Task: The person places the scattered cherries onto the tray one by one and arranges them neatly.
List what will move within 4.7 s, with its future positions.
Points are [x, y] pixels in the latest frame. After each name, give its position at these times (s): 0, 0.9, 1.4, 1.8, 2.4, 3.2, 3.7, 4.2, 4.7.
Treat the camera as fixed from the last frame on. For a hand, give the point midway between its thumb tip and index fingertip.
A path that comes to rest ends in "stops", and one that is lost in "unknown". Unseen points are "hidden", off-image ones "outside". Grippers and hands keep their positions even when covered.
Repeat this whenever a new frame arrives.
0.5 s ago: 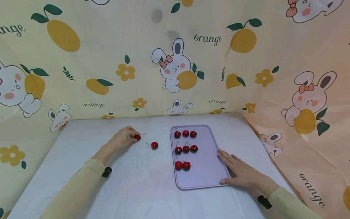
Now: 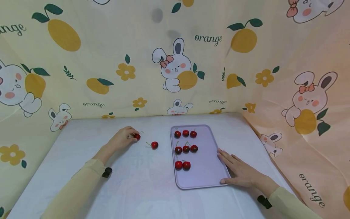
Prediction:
red cherry with stem: [137, 137] [142, 133] [154, 138] [164, 143] [178, 149] [194, 159] [197, 163] stops
left hand: [141, 137] [147, 135] [159, 140] [169, 145] [184, 151] [200, 160] [202, 165] stops

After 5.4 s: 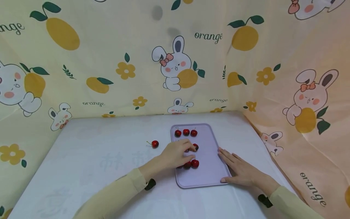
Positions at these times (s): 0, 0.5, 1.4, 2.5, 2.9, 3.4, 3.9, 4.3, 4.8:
red cherry with stem: [155, 144] [155, 143] [155, 143] [153, 143] [154, 141] [158, 141] [169, 150] [179, 160] [187, 172]
left hand: [197, 153] [175, 138] [161, 143] [159, 144] [159, 143] [163, 143] [174, 151] [184, 163] [192, 175]

